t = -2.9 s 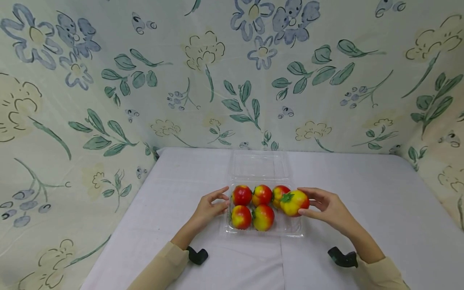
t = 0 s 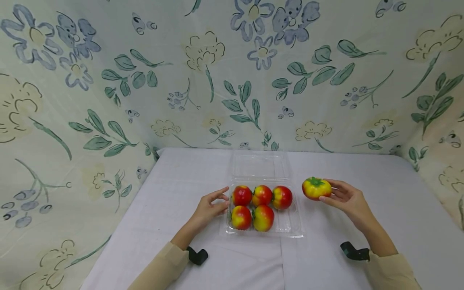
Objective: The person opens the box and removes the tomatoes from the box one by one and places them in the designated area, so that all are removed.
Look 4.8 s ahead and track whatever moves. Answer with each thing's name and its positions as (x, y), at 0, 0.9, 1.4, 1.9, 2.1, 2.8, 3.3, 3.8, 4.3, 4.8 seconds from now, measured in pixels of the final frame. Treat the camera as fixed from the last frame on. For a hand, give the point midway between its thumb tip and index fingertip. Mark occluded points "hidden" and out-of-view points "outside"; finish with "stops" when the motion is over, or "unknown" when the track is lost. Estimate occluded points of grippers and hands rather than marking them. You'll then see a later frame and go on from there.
yellow and red tomato: (316, 188) (316, 183) (315, 181) (314, 178) (314, 177) (314, 176) (315, 177) stops
right hand: (328, 190) (327, 184) (326, 182) stops

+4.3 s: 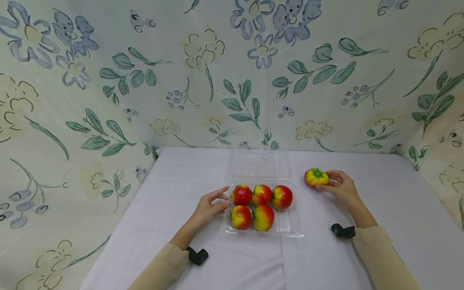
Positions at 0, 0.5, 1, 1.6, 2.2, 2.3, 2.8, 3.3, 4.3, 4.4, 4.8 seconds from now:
right hand: (327, 178) (327, 180) (330, 180) (331, 178) (326, 179) (324, 180) (317, 185) (308, 191) (290, 203) (288, 205) (280, 209)

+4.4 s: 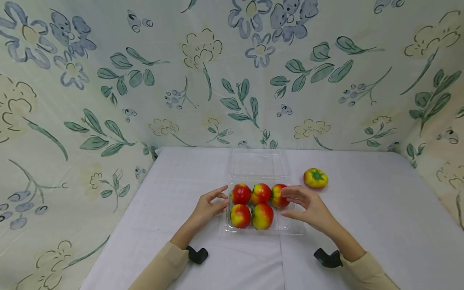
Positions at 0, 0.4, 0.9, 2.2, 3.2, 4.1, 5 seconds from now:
yellow and red tomato: (262, 217) (262, 217) (262, 217) (262, 217) (262, 216) (264, 214) (270, 208)
right hand: (286, 203) (278, 208) (270, 211) (264, 215) (263, 216) (267, 213) (275, 207)

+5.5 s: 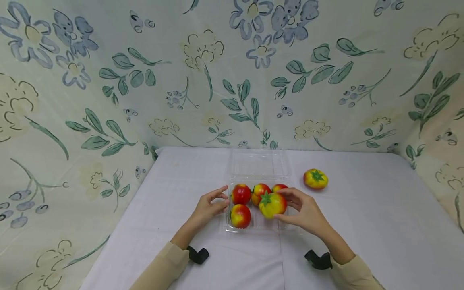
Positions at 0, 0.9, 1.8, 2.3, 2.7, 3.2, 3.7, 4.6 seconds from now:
yellow and red tomato: (273, 205) (277, 202) (286, 195) (295, 192) (299, 191) (307, 189) (317, 188) (335, 186)
right hand: (280, 205) (284, 203) (295, 196) (303, 193) (308, 191) (316, 190) (326, 189) (343, 186)

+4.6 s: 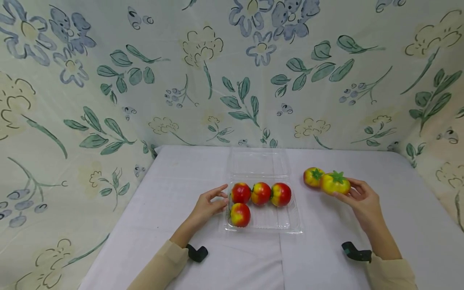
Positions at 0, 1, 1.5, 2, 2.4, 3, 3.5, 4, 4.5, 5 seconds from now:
yellow and red tomato: (335, 184) (346, 181) (347, 181) (346, 180) (344, 179) stops
right hand: (344, 185) (355, 183) (356, 181) (354, 180) (352, 180) (350, 177) (349, 176) (349, 177) (350, 180) (354, 181)

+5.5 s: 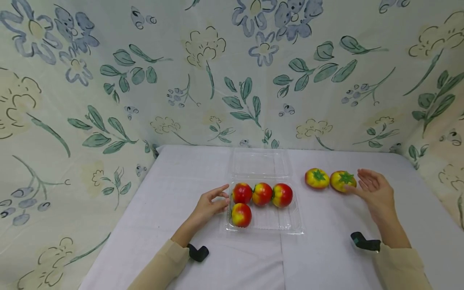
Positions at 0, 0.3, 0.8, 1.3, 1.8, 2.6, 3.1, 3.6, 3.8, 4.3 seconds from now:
right hand: (359, 176) (355, 173) (337, 177) (314, 187) (295, 194) (270, 204) (257, 208) (249, 212) (247, 212) (244, 213)

